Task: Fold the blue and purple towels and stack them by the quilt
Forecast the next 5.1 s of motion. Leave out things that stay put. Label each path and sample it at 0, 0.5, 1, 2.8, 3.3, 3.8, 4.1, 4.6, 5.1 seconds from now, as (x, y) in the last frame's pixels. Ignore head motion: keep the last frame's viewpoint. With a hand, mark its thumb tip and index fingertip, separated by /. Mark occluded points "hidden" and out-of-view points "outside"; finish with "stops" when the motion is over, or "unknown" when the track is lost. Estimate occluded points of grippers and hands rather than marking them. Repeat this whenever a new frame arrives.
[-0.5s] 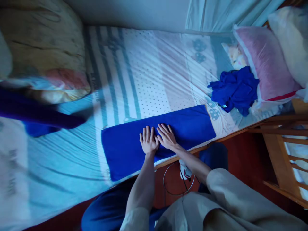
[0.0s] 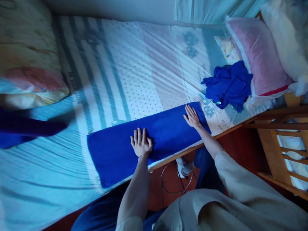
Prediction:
blue towel: (152, 141) (152, 141) (152, 141) (157, 143) (178, 174) outside outside hidden outside
left hand: (148, 137)/(144, 128) (148, 137)/(145, 128) (149, 137)/(144, 127) (157, 115)/(158, 114) (154, 121)/(155, 120) (140, 142)/(142, 135) (100, 188)/(97, 165) unknown
right hand: (184, 115)/(184, 106) (193, 106)/(195, 99) (179, 146)/(179, 149) unknown

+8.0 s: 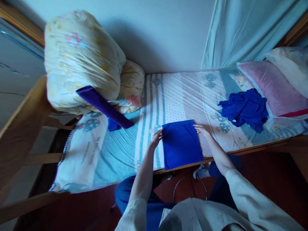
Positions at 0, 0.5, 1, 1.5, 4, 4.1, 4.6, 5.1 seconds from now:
left hand: (163, 130)/(164, 129) (162, 128)/(163, 127) (165, 128)/(163, 124) (172, 131)/(166, 125) (167, 168)/(164, 167) (167, 168)/(165, 166) unknown

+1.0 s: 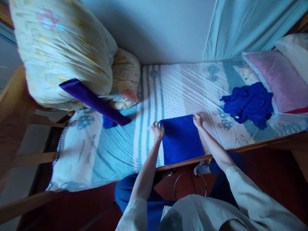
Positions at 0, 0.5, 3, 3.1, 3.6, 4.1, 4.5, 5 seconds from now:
left hand: (165, 124)/(162, 120) (171, 127)/(165, 121) (167, 165)/(164, 164) (167, 165)/(165, 163) unknown
right hand: (192, 116)/(191, 113) (190, 123)/(192, 116) (203, 157)/(203, 157) (203, 158)/(202, 157) (200, 153)/(200, 149) (199, 145)/(198, 143) stops

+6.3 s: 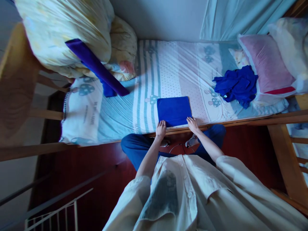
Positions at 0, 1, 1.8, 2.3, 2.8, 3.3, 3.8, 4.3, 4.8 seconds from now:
blue towel: (174, 112) (175, 117) (174, 115) (174, 115) (174, 114) (175, 114) (174, 113) (176, 120) (175, 118)
left hand: (164, 128)/(165, 120) (162, 131)/(165, 127) (159, 123)/(158, 124) (159, 122)/(158, 123) (159, 124)/(157, 123) (167, 128)/(166, 119) (164, 124)/(166, 118) (164, 131)/(167, 125) (161, 124)/(159, 121)
right hand: (189, 123)/(185, 118) (191, 126)/(187, 123) (189, 117)/(193, 120) (188, 117)/(191, 119) (189, 118)/(190, 119) (187, 125)/(185, 118) (188, 119)/(186, 115) (191, 127)/(187, 123) (189, 120)/(189, 119)

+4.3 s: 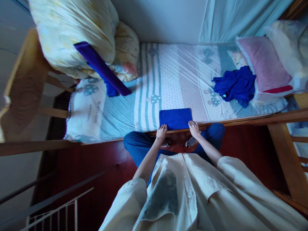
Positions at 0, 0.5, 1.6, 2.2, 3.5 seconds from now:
left hand: (165, 130)/(168, 124) (161, 123)/(160, 121) (160, 122)/(158, 117) (165, 121)/(165, 116) unknown
right hand: (190, 126)/(187, 122) (189, 119)/(189, 119) (191, 118)/(192, 115) (188, 119)/(185, 114) (190, 118)/(191, 120)

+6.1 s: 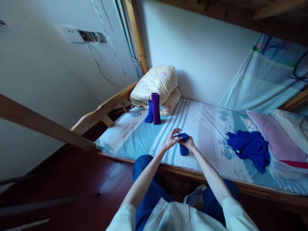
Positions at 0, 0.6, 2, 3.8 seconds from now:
blue towel: (183, 144) (152, 118) (148, 109) (151, 119)
left hand: (182, 137)/(180, 129) (159, 129)/(152, 125) (151, 120)/(145, 115) (174, 167)/(175, 162)
right hand: (179, 140)/(181, 139) (143, 113)/(149, 114) (139, 116)/(150, 110) unknown

